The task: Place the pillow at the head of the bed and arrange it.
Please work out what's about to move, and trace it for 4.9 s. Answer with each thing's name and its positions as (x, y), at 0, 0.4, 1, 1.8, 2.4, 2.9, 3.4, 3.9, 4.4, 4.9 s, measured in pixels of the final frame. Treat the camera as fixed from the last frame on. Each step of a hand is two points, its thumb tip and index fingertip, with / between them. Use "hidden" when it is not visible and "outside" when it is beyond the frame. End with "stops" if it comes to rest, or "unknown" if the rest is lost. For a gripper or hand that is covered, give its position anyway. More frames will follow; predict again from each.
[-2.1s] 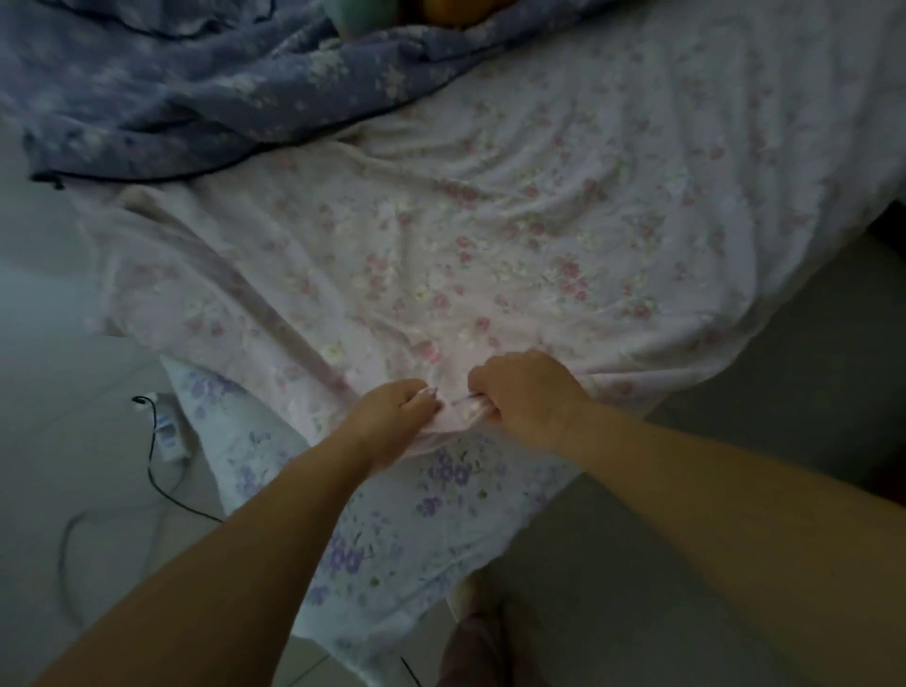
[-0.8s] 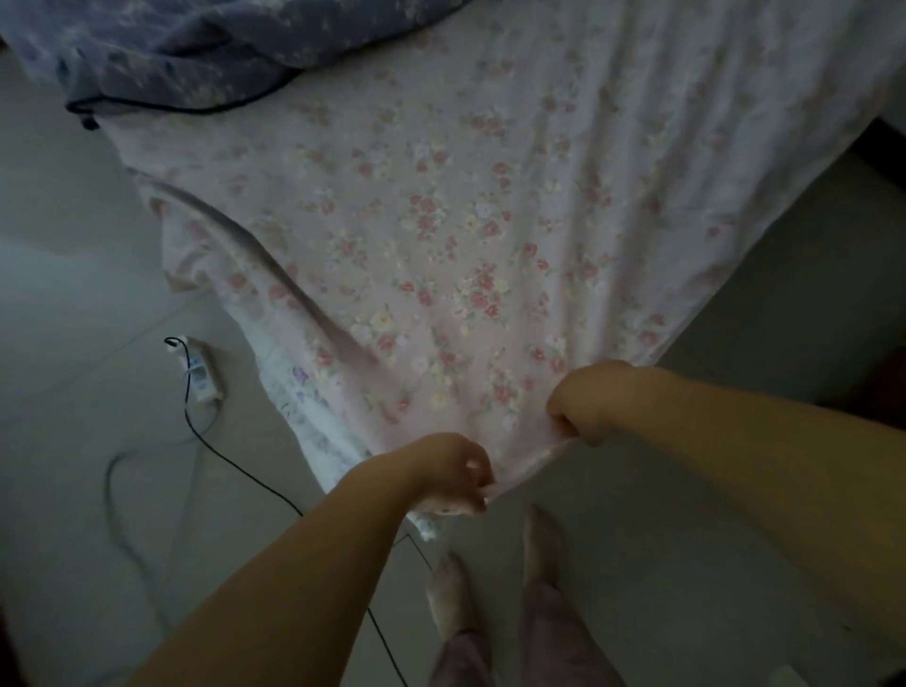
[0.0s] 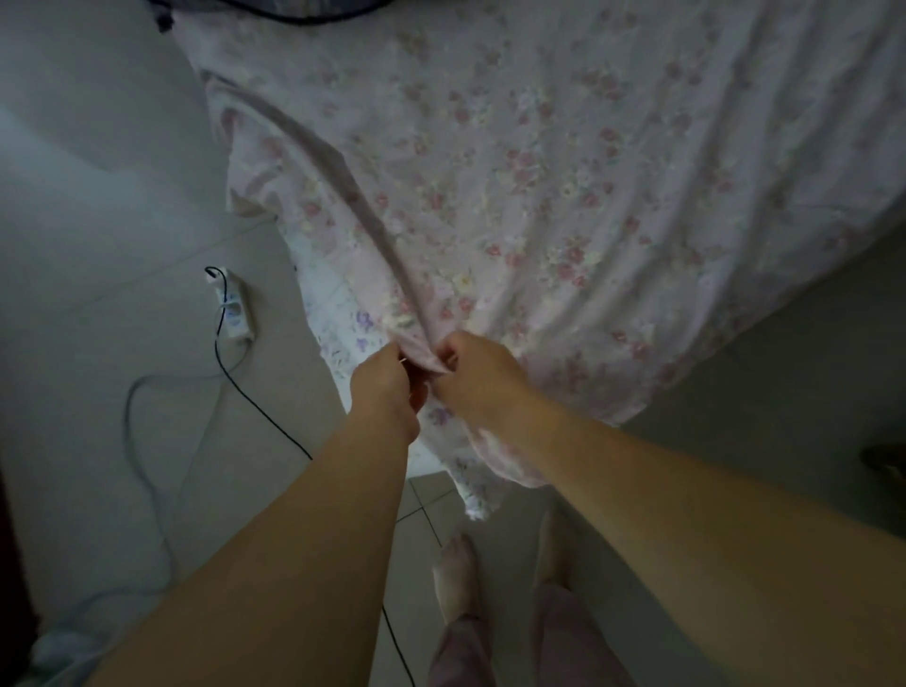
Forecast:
pink floral bed sheet: (538, 198) (536, 187) (482, 211) (456, 204) (434, 239) (399, 285) (463, 262) (494, 246) (531, 231) (562, 226)
left hand: (411, 361)/(421, 349) (392, 281)/(420, 279) (271, 369)/(297, 350) (324, 324)/(362, 329) (288, 464)/(281, 468) unknown
right hand: (433, 366)/(430, 365) (472, 350)/(452, 362) (437, 387)/(444, 402) (448, 388)/(444, 404) (431, 438)/(426, 445) (429, 454)/(427, 463) (451, 389)/(435, 388) (551, 477)/(545, 495) (619, 372)/(627, 373) (656, 369)/(659, 377)

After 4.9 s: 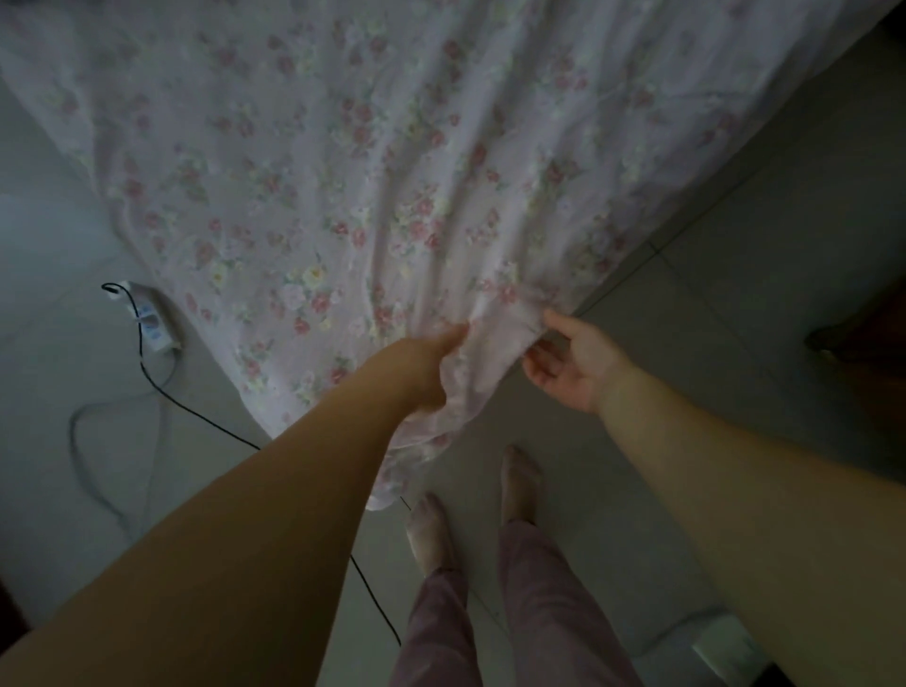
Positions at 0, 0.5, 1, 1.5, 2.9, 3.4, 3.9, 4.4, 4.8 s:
pink floral bed sheet: (396, 177) (400, 189) (416, 154) (439, 119) (563, 25) (609, 10) outside outside outside
left hand: (431, 392)/(467, 319) (473, 379)/(455, 383) (524, 310)/(536, 230) (576, 229)/(581, 186) (782, 63)/(794, 28) outside outside outside outside
right hand: (535, 313)/(535, 322) (567, 336)/(587, 346) (624, 223)/(596, 243) (658, 229)/(652, 234) (874, 19)/(832, 53) outside/(884, 17) outside outside outside

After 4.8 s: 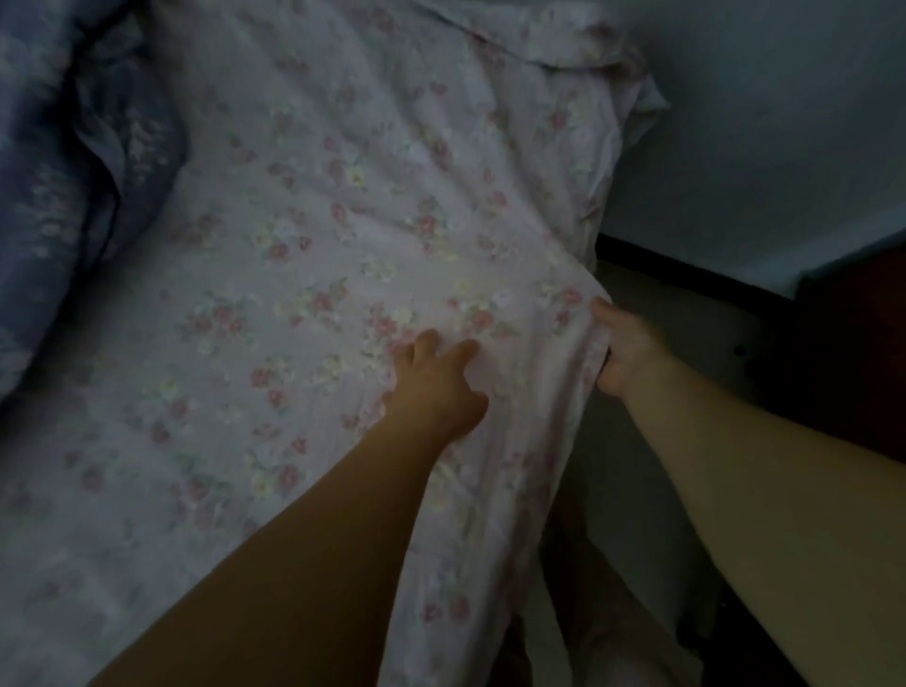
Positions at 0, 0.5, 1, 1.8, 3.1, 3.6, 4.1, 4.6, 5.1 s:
pink floral bed sheet: (340, 312) (338, 295) (342, 276) (339, 272) (378, 383) stops
purple floral quilt: (78, 156) (78, 156) (78, 156) (78, 156) (78, 156) (78, 156) (78, 156) outside outside
left hand: (478, 389)/(473, 333) (520, 282)/(513, 253) (560, 234)/(555, 186) (570, 225)/(565, 188) outside/(14, 370) outside (92, 203)/(93, 202) (92, 114)/outside outside
right hand: (582, 301)/(571, 308) (600, 138)/(581, 154) (614, 74)/(601, 88) (550, 59)/(571, 37) outside/(97, 308) outside/(15, 204) (119, 195)/(97, 174) (14, 40)/outside outside

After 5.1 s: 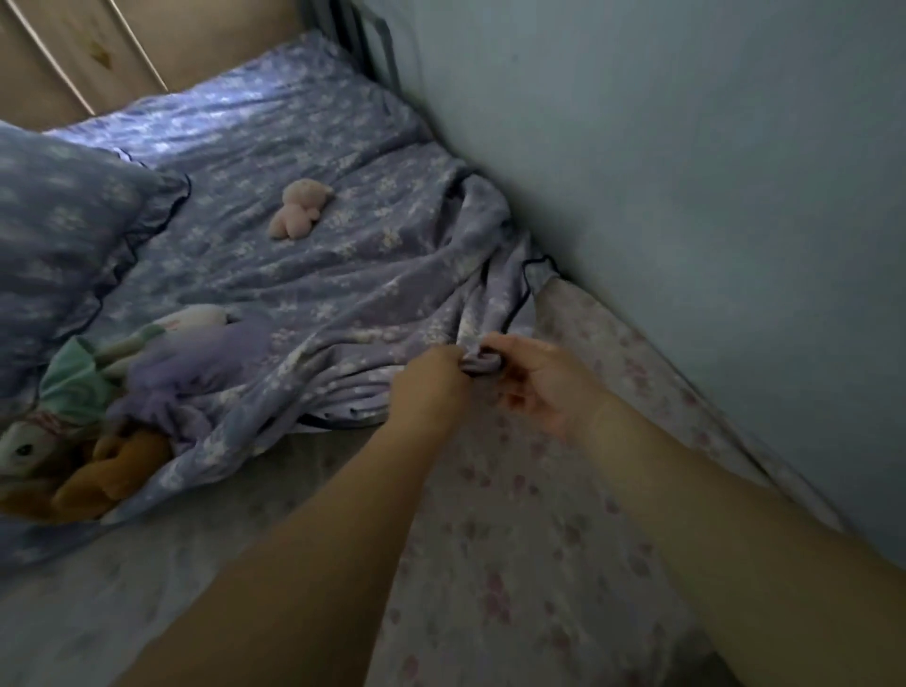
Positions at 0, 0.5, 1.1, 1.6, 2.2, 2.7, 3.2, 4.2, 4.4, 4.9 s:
purple floral quilt: (333, 262) (260, 336) (297, 337) (359, 327) (494, 290) (473, 292) (535, 286) (594, 333) (605, 338) (526, 368)
left hand: (465, 361)/(465, 366) (478, 519)/(442, 557) (552, 379)/(558, 380) (604, 419)/(589, 444) (679, 320)/(706, 330) (647, 364)/(668, 383) (740, 260)/(707, 266) outside/(836, 350) outside/(874, 372) (720, 507)/(699, 474)
right hand: (483, 339)/(481, 353) (537, 310)/(518, 324) (571, 431)/(518, 422) (684, 298)/(626, 294) (768, 338)/(695, 364) (733, 314)/(760, 318) (737, 360)/(731, 333) outside outside (859, 492)/(886, 510)

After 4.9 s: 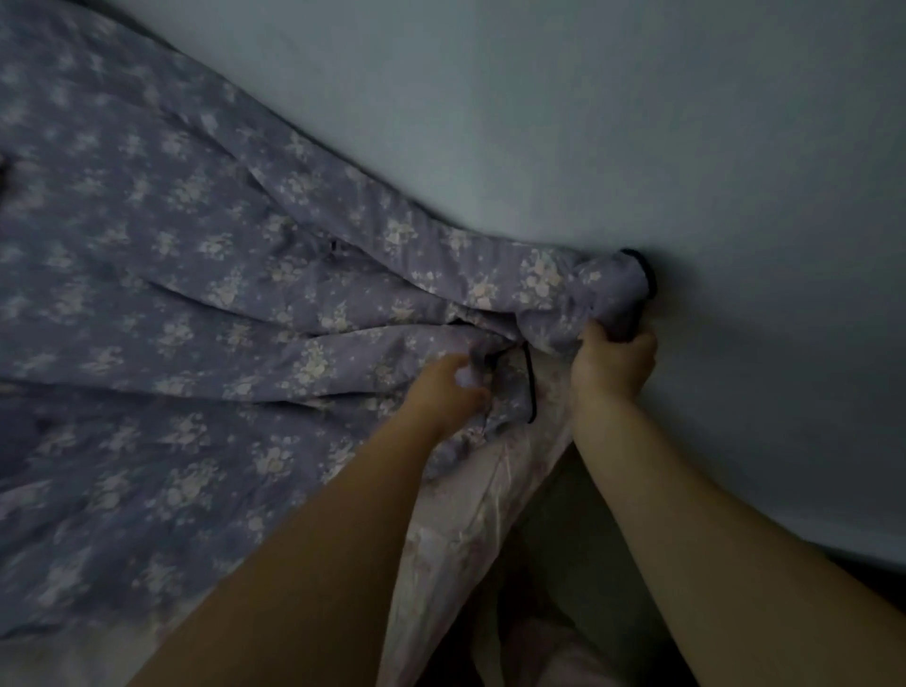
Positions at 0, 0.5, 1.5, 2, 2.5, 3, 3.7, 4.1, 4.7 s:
purple floral quilt: (241, 319) (283, 340) (261, 339) (263, 334) (272, 347) (285, 350) (325, 329) (292, 363) (199, 391)
left hand: (481, 385)/(468, 357) (443, 475)/(425, 438) (418, 530)/(411, 548) (339, 646)/(315, 654) (358, 658)/(354, 655) (275, 630)/(279, 600) (125, 677)/(140, 648) (75, 684)/(28, 628) outside
right hand: (590, 322)/(619, 327) (497, 388)/(531, 391) (473, 408)/(465, 406) (452, 491)/(476, 464) (473, 531)/(492, 505) (427, 502)/(455, 457) (216, 551)/(219, 523) (14, 681)/outside outside

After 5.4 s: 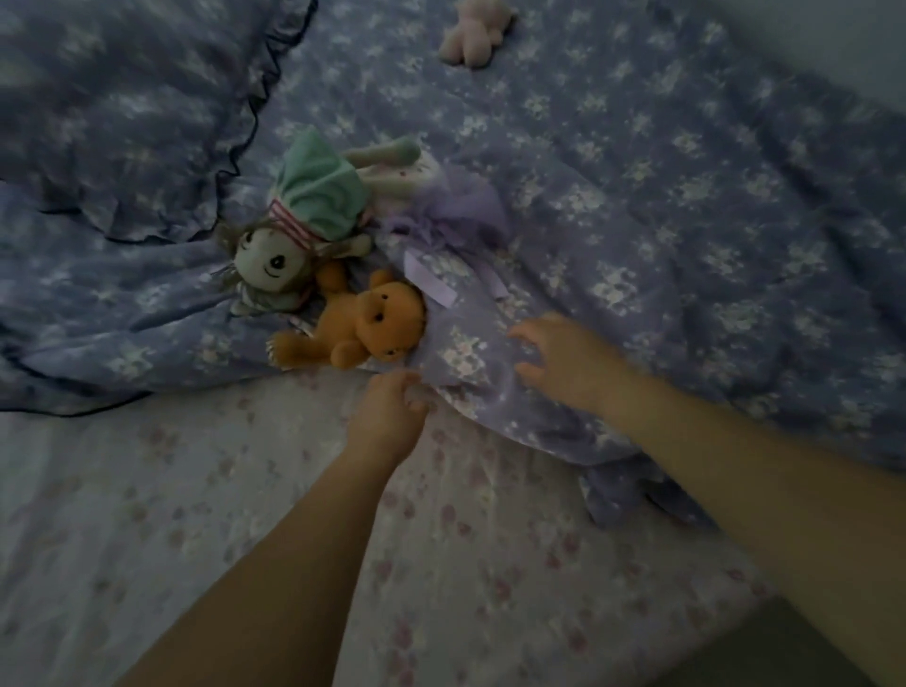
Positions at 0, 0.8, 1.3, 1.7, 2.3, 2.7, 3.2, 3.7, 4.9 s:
purple floral quilt: (580, 241) (580, 241) (580, 241) (580, 241) (482, 281) (491, 276) (517, 284) (516, 301) (487, 295)
plush doll in green dress: (304, 212) (318, 216) (333, 236) (245, 59) (352, 94) stops
orange plush animal: (357, 323) (376, 327) (387, 292) (359, 101) (399, 51) stops
left hand: (417, 400)/(418, 377) (323, 255)/(268, 213) (313, 267)/(273, 249) (270, 108)/(259, 125) (397, 309)/(392, 300) (389, 332)/(390, 336) (389, 235)/(389, 225) (436, 292)/(447, 298) (329, 468)/(377, 441)
right hand: (514, 362)/(507, 328) (403, 339)/(394, 303) (420, 301)/(418, 277) (413, 152)/(427, 127) (449, 304)/(451, 305) (464, 262)/(460, 268) (467, 319)/(463, 298) (505, 256)/(498, 255) (491, 512)/(478, 445)

